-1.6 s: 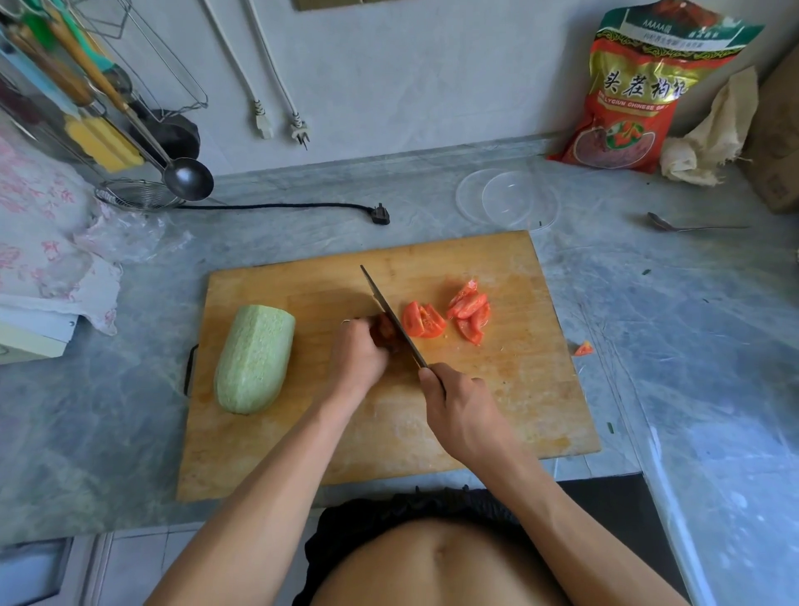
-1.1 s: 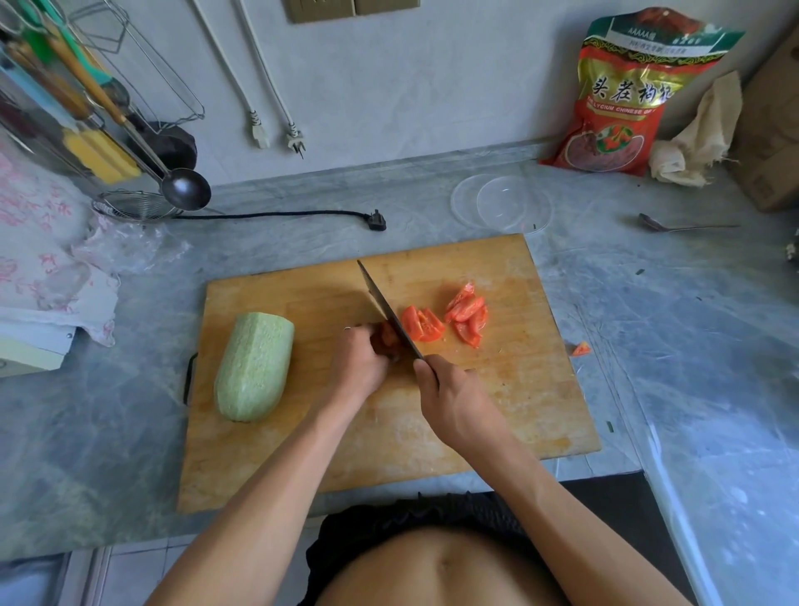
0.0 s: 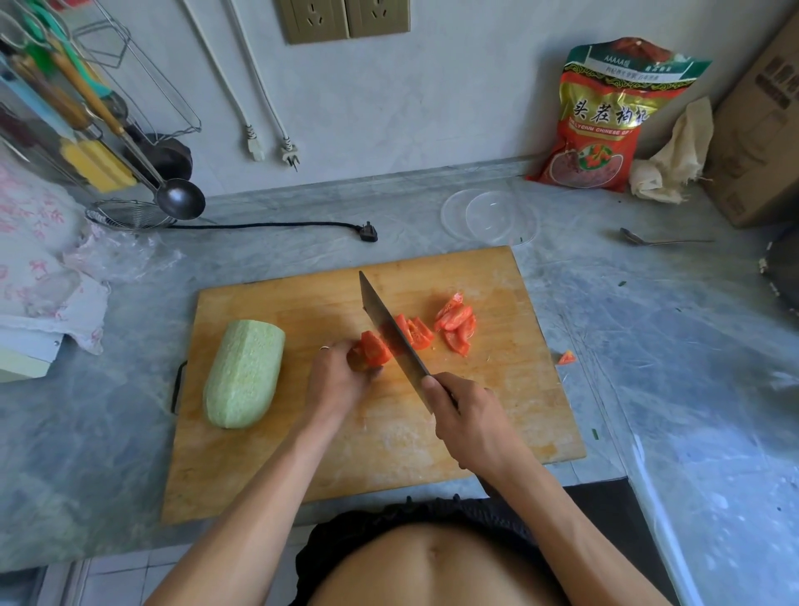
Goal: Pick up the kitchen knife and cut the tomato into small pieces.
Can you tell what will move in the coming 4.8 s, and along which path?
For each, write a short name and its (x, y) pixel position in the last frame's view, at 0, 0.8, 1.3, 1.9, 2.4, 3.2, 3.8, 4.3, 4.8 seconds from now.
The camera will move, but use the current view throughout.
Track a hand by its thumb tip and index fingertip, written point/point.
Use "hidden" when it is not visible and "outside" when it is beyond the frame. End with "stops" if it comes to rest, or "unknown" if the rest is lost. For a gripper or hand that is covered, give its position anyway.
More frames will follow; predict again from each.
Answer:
cleaver with wooden handle: (393, 332) (395, 337) (395, 335) (375, 336) (371, 328) (374, 333) (371, 334) (372, 340) (398, 345)
right hand: (428, 378)/(433, 409) (429, 381)/(435, 417) (430, 381)/(435, 415) (412, 385)/(429, 423) (405, 378)/(422, 414) (405, 381)/(421, 417) (399, 380)/(412, 418) (400, 388)/(409, 421) (424, 379)/(424, 417)

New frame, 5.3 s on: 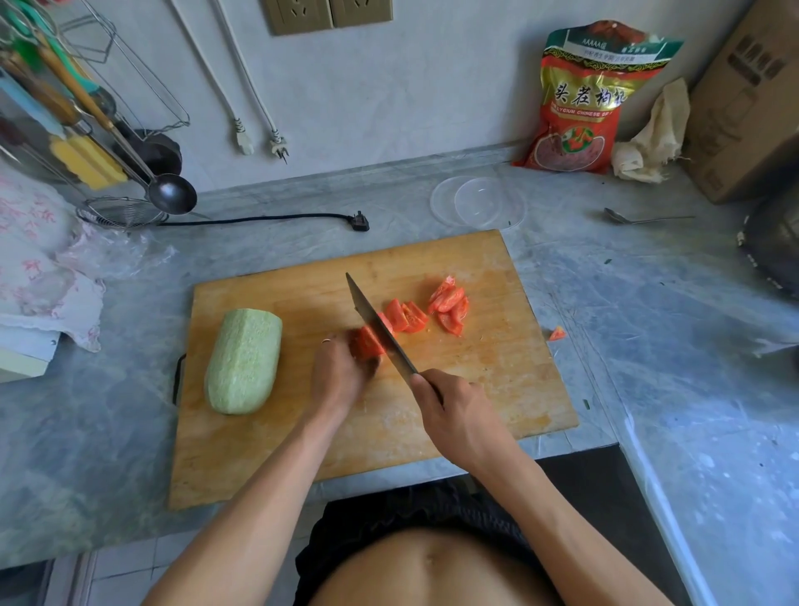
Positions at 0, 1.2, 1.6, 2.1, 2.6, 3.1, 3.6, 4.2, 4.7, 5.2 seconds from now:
cleaver with wooden handle: (381, 329) (364, 325) (365, 324) (365, 323) (368, 317) (371, 313) (383, 325) (379, 332) (402, 324) (484, 328)
cut red tomato: (367, 344) (368, 346) (366, 347) (365, 348) (366, 349) (367, 356) (362, 356) (371, 353) (387, 345) (443, 340)
left hand: (380, 356)/(374, 342) (380, 354)/(379, 354) (379, 353)/(379, 352) (378, 352)/(379, 354) (379, 354)/(378, 353) (389, 363)/(383, 353) (374, 366)/(375, 347) (378, 364)/(375, 343) (389, 346)/(378, 350) (439, 345)/(445, 334)
right hand: (416, 376)/(434, 412) (395, 370)/(411, 406) (394, 369)/(409, 402) (394, 367)/(406, 396) (396, 360)/(407, 391) (398, 353)/(408, 386) (415, 364)/(426, 399) (411, 380)/(424, 415) (432, 367)/(436, 402) (509, 378)/(506, 417)

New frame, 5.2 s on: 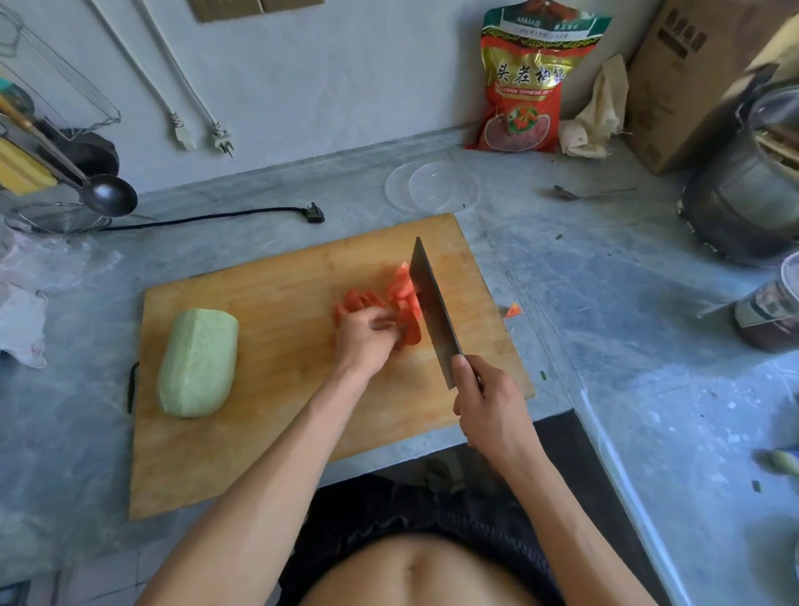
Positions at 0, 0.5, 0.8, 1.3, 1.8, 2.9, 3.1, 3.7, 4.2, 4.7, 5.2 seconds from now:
cleaver with wooden handle: (434, 309) (477, 305) (472, 303) (467, 300) (462, 298) (417, 279) (405, 276) (359, 249) (332, 249) stops
cut red tomato: (402, 325) (463, 322) (460, 322) (457, 321) (454, 317) (373, 298) (371, 294) (328, 263) (319, 264) (324, 266) (328, 266)
left hand: (399, 330)/(403, 319) (446, 324)/(455, 326) (445, 320)/(453, 324) (442, 322)/(445, 321) (441, 324)/(446, 320) (380, 320)/(360, 295) (386, 318)/(373, 299) (349, 298)/(346, 261) (336, 288)/(336, 280) (345, 282)/(348, 278) (343, 279)/(349, 278)
right hand: (461, 355)/(461, 393) (494, 356)/(494, 396) (486, 352)/(491, 393) (480, 351)/(482, 386) (476, 350)/(479, 382) (445, 326)/(444, 358) (432, 323)/(436, 357) (382, 292)/(384, 324) (354, 290)/(357, 321) (352, 295)/(353, 324) (354, 298)/(355, 326)

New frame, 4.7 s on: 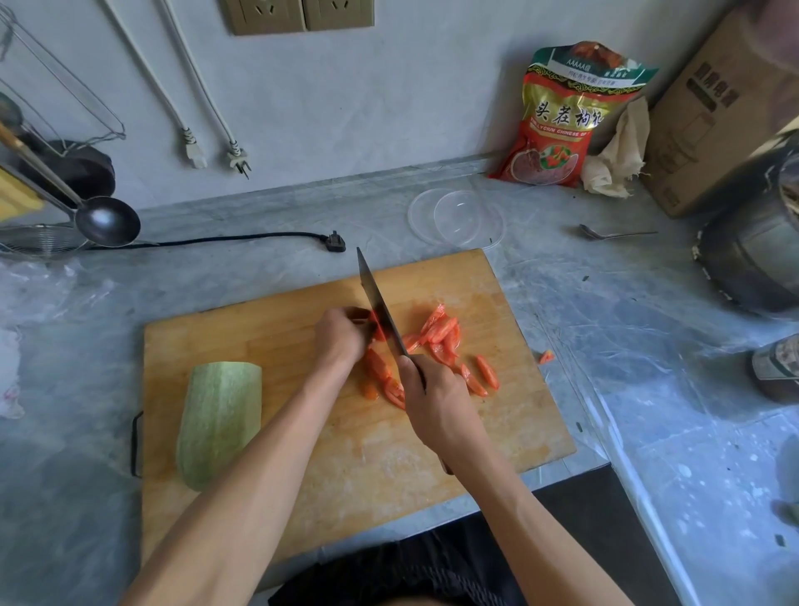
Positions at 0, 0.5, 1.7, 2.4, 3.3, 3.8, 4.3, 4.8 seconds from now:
cleaver with wooden handle: (381, 307) (384, 308) (378, 308) (391, 316) (410, 360) (392, 374) (361, 391) (378, 365)
cut red tomato: (376, 326) (378, 324) (373, 330) (381, 342) (397, 382) (397, 382) (397, 382) (413, 361)
left hand: (374, 324)/(378, 321) (371, 320)/(378, 319) (371, 321)/(375, 317) (372, 331)/(382, 330) (349, 367)/(357, 340) (322, 388)/(331, 352) (313, 374)/(317, 347) (323, 361)/(327, 337)
right hand: (404, 357)/(406, 390) (405, 360)/(410, 394) (400, 353)/(403, 386) (416, 354)/(421, 387) (449, 402)/(452, 441) (435, 398)/(441, 432) (401, 408)/(409, 442) (417, 394)/(417, 428)

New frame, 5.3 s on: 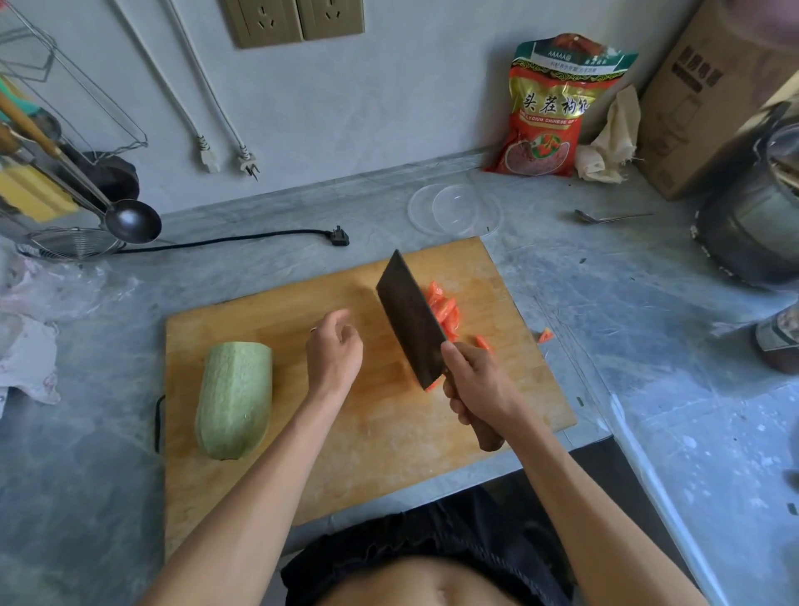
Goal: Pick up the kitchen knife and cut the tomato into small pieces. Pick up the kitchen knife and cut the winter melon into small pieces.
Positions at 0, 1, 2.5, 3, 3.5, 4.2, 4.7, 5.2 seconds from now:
cleaver with wooden handle: (412, 319) (469, 304) (432, 332) (431, 332) (444, 323) (360, 337) (322, 340) (332, 340)
cut red tomato: (442, 319) (447, 339) (451, 324) stops
pale green winter melon: (233, 400) (233, 400) (233, 400) (233, 400) (233, 400) (240, 383) (255, 385) (268, 353)
left hand: (345, 326)/(348, 309) (452, 317)/(439, 298) (383, 356)/(384, 330) (371, 374)/(351, 335) (388, 352)/(388, 336) (277, 383)/(227, 365) (271, 402)/(240, 332) (255, 379)/(246, 325)
right hand: (447, 343)/(450, 375) (488, 360)/(483, 380) (472, 353)/(477, 385) (470, 349)/(474, 381) (483, 351)/(486, 382) (412, 381)/(405, 383) (362, 368)/(354, 385) (373, 367)/(369, 396)

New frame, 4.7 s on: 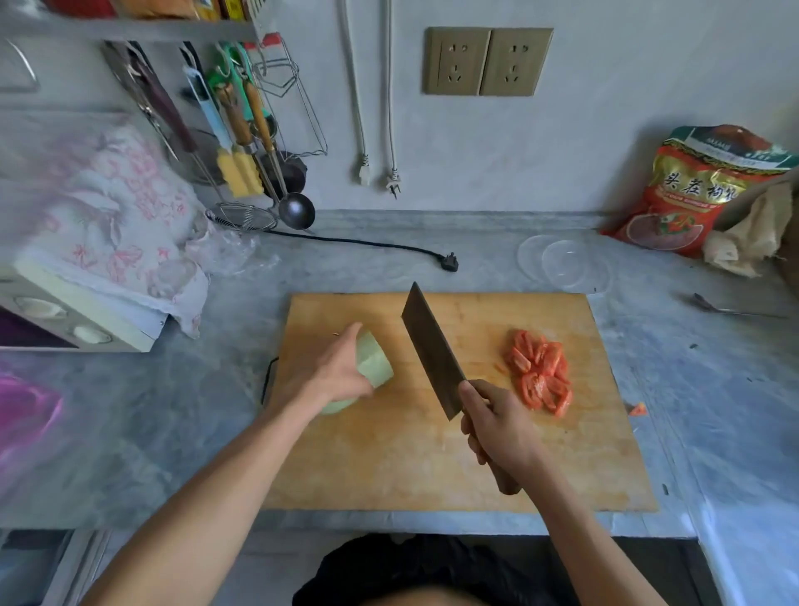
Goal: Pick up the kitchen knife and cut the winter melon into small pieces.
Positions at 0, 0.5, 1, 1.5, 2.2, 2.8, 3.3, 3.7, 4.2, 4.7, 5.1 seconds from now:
cleaver with wooden handle: (434, 349) (442, 351) (418, 326) (397, 337) (394, 338) (432, 314) (432, 314) (421, 331) (404, 325) (406, 319) (396, 315)
pale green winter melon: (353, 371) (372, 347) (373, 346) (369, 345) (369, 347) (377, 340) (372, 344) (359, 354) stops
left hand: (371, 389)/(359, 321) (362, 365)/(369, 317) (383, 346)/(341, 314) (385, 348)/(339, 315) (379, 351)/(340, 318) (397, 332)/(350, 300) (369, 372)/(385, 303) (376, 387)/(370, 315) (394, 376)/(361, 331) (379, 387)/(354, 343) (379, 391)/(353, 347)
right hand: (464, 384)/(451, 397) (474, 386)/(464, 411) (449, 375)/(437, 400) (434, 390)/(418, 401) (431, 389)/(419, 408) (466, 363)/(456, 391) (465, 361)/(451, 381) (448, 374)/(435, 392) (438, 370)/(445, 404) (437, 360)/(449, 396) (429, 356)/(436, 389)

